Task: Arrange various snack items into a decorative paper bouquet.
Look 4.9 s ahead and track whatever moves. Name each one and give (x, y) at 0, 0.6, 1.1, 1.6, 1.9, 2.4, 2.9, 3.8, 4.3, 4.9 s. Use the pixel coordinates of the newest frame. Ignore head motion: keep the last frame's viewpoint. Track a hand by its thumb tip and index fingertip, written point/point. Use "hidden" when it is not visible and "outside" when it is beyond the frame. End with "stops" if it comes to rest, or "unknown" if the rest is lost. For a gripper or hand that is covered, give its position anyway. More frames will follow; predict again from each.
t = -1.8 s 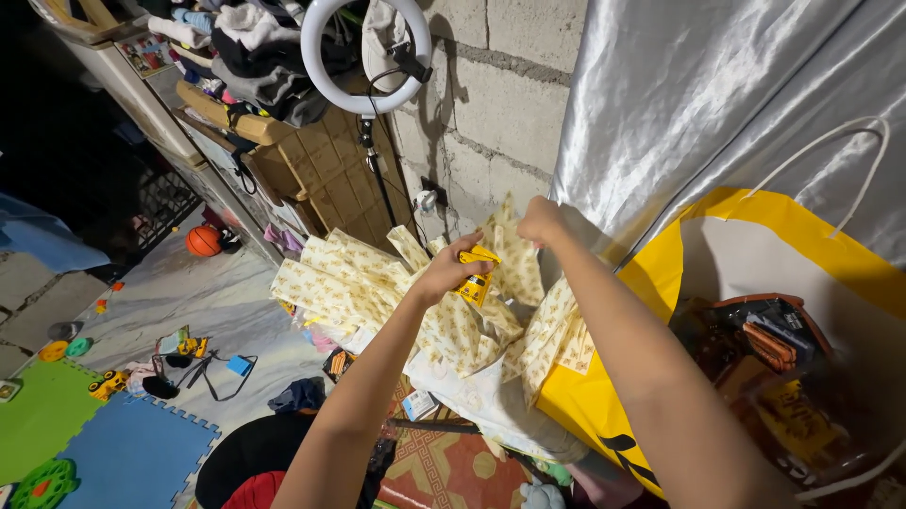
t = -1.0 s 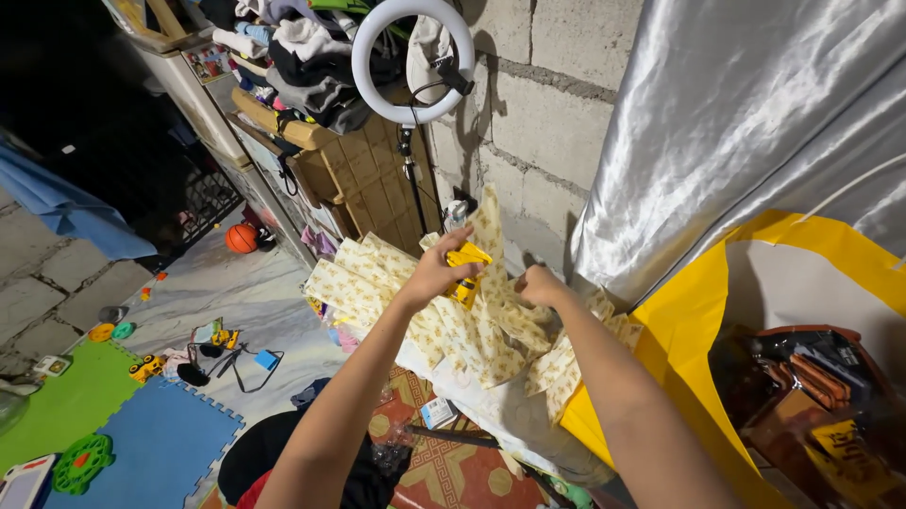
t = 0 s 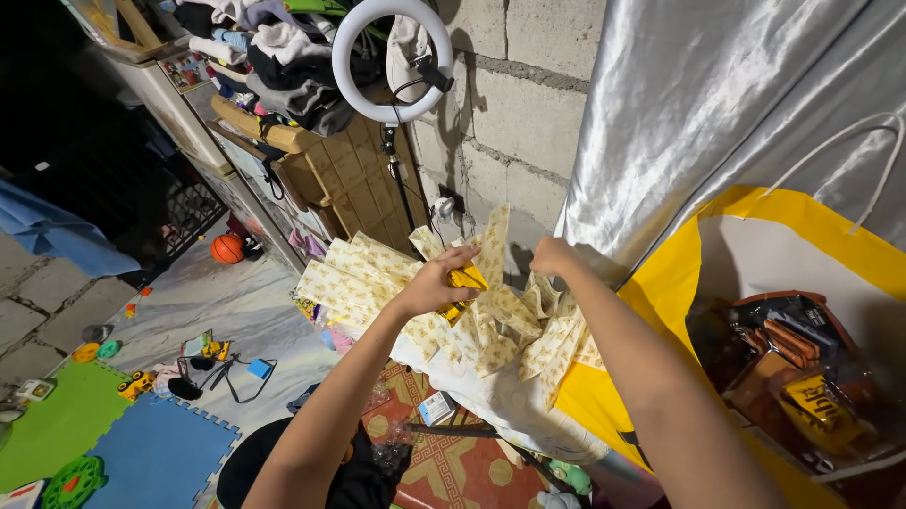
bunch of yellow snack packets: (463, 288) (454, 284) (451, 275) (423, 279) (431, 269) hidden hidden (476, 348) (463, 346) (471, 325)
single yellow snack packet: hidden hidden hidden (470, 268) (475, 269) (472, 239) hidden hidden hidden hidden
cream patterned paper bag: (490, 262) (487, 279) (483, 310) (472, 312) (472, 311) (473, 303) (469, 290) (504, 247) (495, 286) (510, 325)
left hand: (475, 295)/(479, 249) (468, 286)/(467, 244) (465, 271)/(457, 249) (440, 279)/(442, 242) (447, 264)/(446, 253) (453, 271)/(453, 264) (449, 247)/(449, 241) (498, 337)/(498, 314) (484, 330)/(484, 310) (489, 315)/(499, 284)
right hand: (535, 267)/(539, 268) (488, 243)/(488, 239) (464, 250)/(469, 259) (473, 254)/(482, 256) (479, 252)/(491, 252) (484, 224)/(489, 226) (478, 254)/(473, 245) (510, 204)/(509, 206) (504, 257)/(514, 263) (520, 271)/(519, 268)

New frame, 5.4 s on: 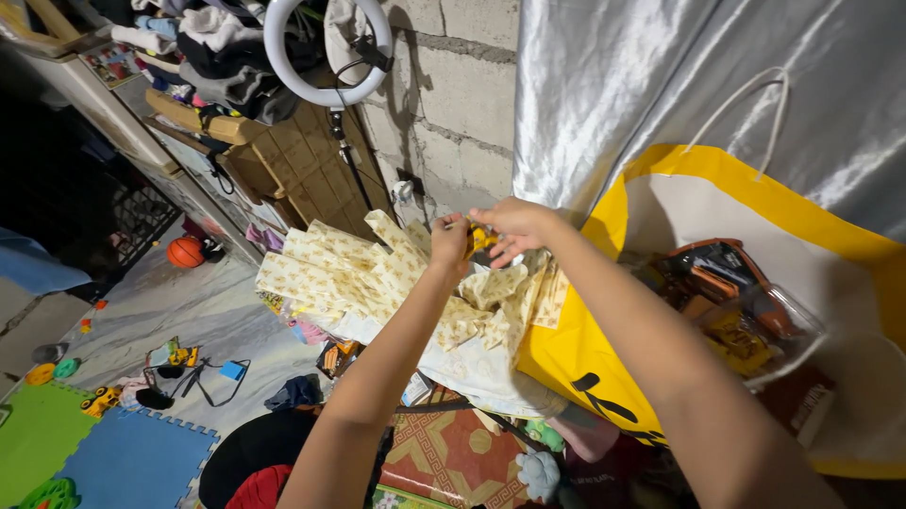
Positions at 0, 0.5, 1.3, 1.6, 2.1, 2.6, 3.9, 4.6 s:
bunch of yellow snack packets: (480, 240) (520, 226) (533, 242) (504, 255) (508, 259) (522, 255) hidden (494, 246)
cream patterned paper bag: (511, 314) (511, 314) (523, 318) (518, 318) (517, 321) (510, 315) (496, 325) (512, 322)
left hand: (465, 217)/(458, 215) (509, 213)/(497, 192) (509, 295)/(495, 289) (503, 298)/(503, 285) (498, 298)/(501, 286) (486, 306)/(497, 297) (472, 308)/(503, 297) (462, 217)/(456, 221)
right hand: (471, 213)/(482, 228) (530, 205)/(530, 203) (535, 251)/(526, 243) (519, 262)/(502, 254) (523, 266)/(506, 256) (535, 260)/(522, 246) (511, 292)/(498, 283) (491, 234)/(497, 239)

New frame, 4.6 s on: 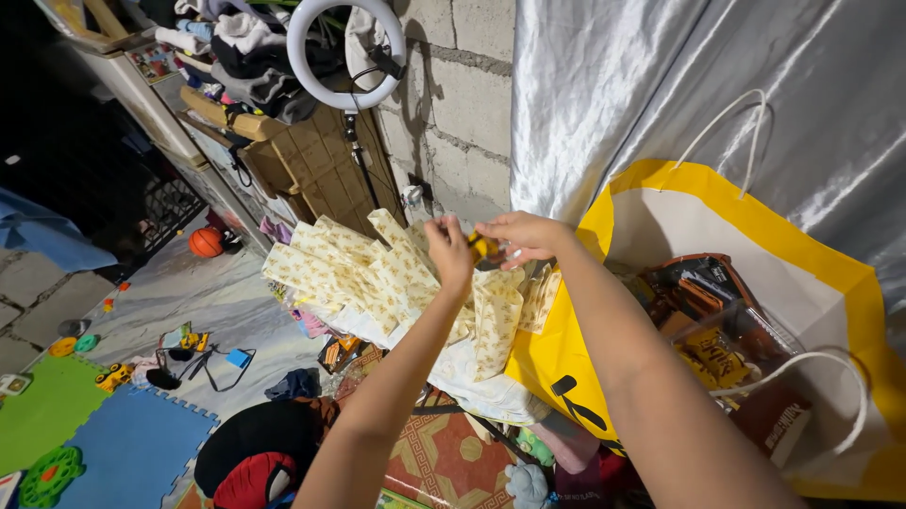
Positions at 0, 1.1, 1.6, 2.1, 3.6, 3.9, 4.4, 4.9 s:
bunch of yellow snack packets: (483, 247) hidden hidden (507, 244) hidden hidden hidden hidden
bunch of yellow snack packets: (715, 356) (715, 356) (715, 356) (715, 356) (715, 356) (715, 356) (677, 322) (624, 253)
cream patterned paper bag: (494, 322) (495, 316) (493, 319) (496, 318) (531, 327) stops
clear plastic tray: (732, 351) (732, 351) (732, 351) (732, 351) (732, 351) (732, 351) (681, 317) (640, 268)
left hand: (453, 217)/(448, 221) (508, 262)/(498, 254) (493, 260)/(502, 257) (503, 262)/(497, 257) (540, 216)/(538, 209) (638, 217)/(653, 205) (660, 286)/(640, 271) (587, 232)/(593, 224)
right hand: (479, 235)/(487, 241) (514, 251)/(522, 244) (525, 263)/(527, 253) (502, 255)/(509, 233) (555, 221)/(565, 215) (673, 277)/(674, 264) (669, 280)/(653, 280) (615, 249)/(619, 222)

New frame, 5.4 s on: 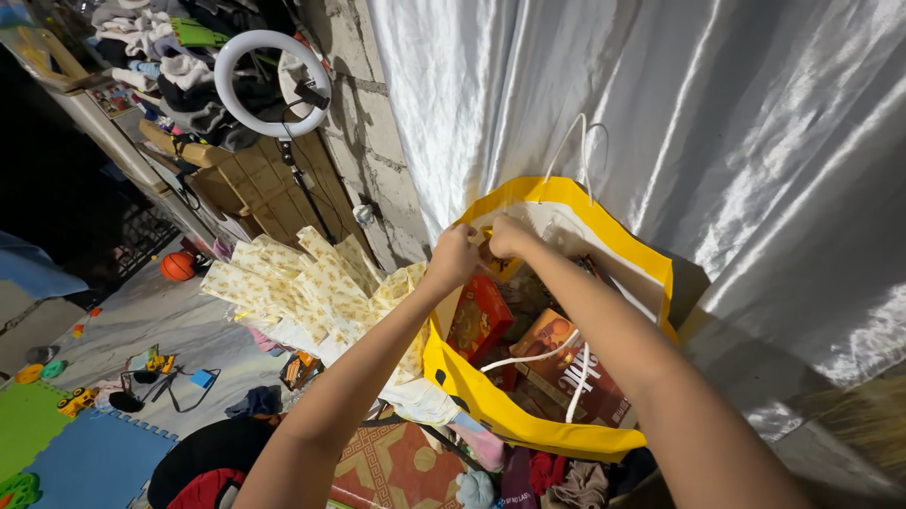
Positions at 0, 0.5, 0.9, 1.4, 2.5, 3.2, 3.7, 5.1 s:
bunch of yellow snack packets: (490, 252) (461, 204) (401, 208) (447, 243) (431, 288) (410, 260) (421, 271) (442, 285)
cream patterned paper bag: (401, 311) (401, 311) (406, 333) (405, 336) (401, 330) (403, 338) (409, 336) (409, 332)
clear plastic tray: (500, 266) (504, 293) (504, 293) (504, 293) (504, 293) (504, 293) hidden hidden
left hand: (467, 243)/(470, 230) (419, 204)/(423, 181) (451, 283)/(440, 275) (436, 287)/(435, 281) (424, 280)/(427, 278) (431, 297)/(425, 291) (429, 289)/(430, 291) (433, 277)/(430, 283)
right hand: (501, 244)/(504, 226) (462, 218)/(465, 196) (400, 218)/(412, 204) (441, 249)/(456, 240) (450, 294)/(426, 287) (403, 253)/(414, 252) (426, 289)/(426, 267) (446, 271)/(460, 256)

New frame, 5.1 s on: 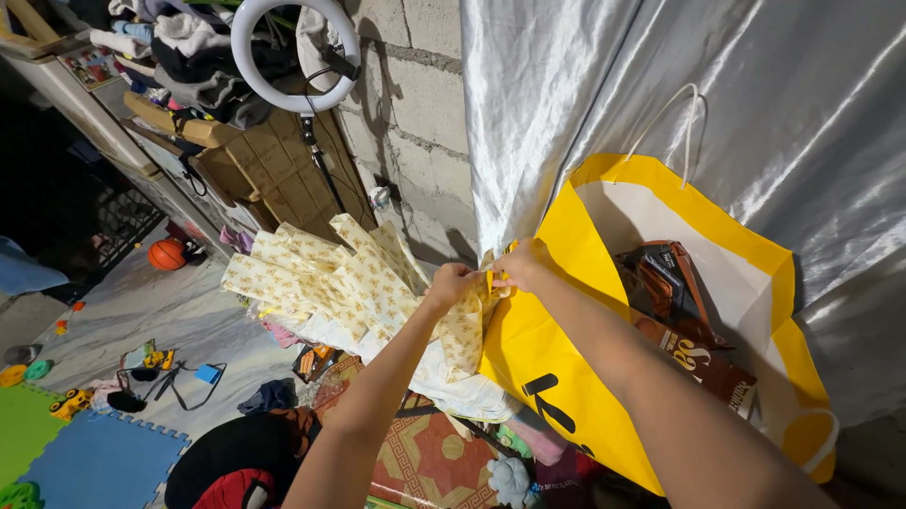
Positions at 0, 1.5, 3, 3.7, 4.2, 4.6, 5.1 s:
bunch of yellow snack packets: (495, 283) (468, 218) (494, 263) (489, 250) (483, 261) (495, 233) (486, 244)
left hand: (480, 273)/(474, 279) (474, 274)/(469, 272) (471, 289)/(467, 285) (475, 328)/(474, 283) (471, 294)/(465, 267) (483, 265)/(483, 260) (486, 286)/(475, 265)
right hand: (494, 267)/(505, 248) (469, 243)/(472, 245) (501, 285)/(491, 260) (469, 244)/(471, 250) (469, 265)/(486, 255) (489, 232)/(502, 224) (482, 247)/(490, 237)

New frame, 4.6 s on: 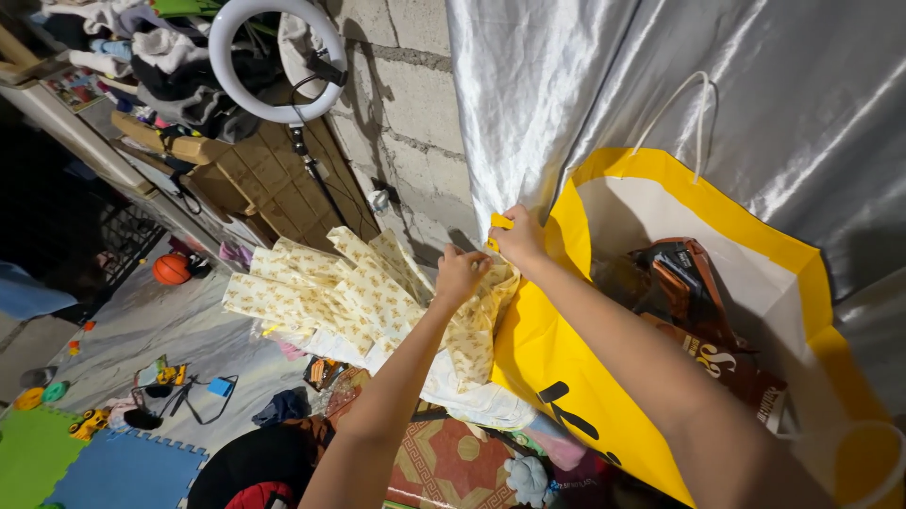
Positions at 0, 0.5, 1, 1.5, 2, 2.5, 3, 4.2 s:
bunch of yellow snack packets: (498, 230) (490, 242) (481, 269) hidden hidden hidden hidden hidden
cream patterned paper bag: (471, 339) (470, 342) (468, 340) (473, 354) (525, 363) stops
brown Sable biscuit box: (719, 368) (719, 368) (719, 368) (719, 368) (719, 368) (656, 370) (604, 388) (612, 370)
left hand: (488, 264)/(487, 259) (492, 285)/(479, 264) (486, 286)/(476, 260) (497, 280)/(494, 263) (642, 424)/(631, 376) (611, 409)/(587, 374) (605, 415)/(615, 391) (534, 279)/(546, 251)
right hand: (492, 229)/(506, 220) (486, 245)/(494, 234) (475, 266)/(492, 265) (506, 229)/(501, 220) (629, 320)/(649, 314) (582, 294)/(601, 264) (642, 373)/(642, 361) (595, 349)/(575, 346)

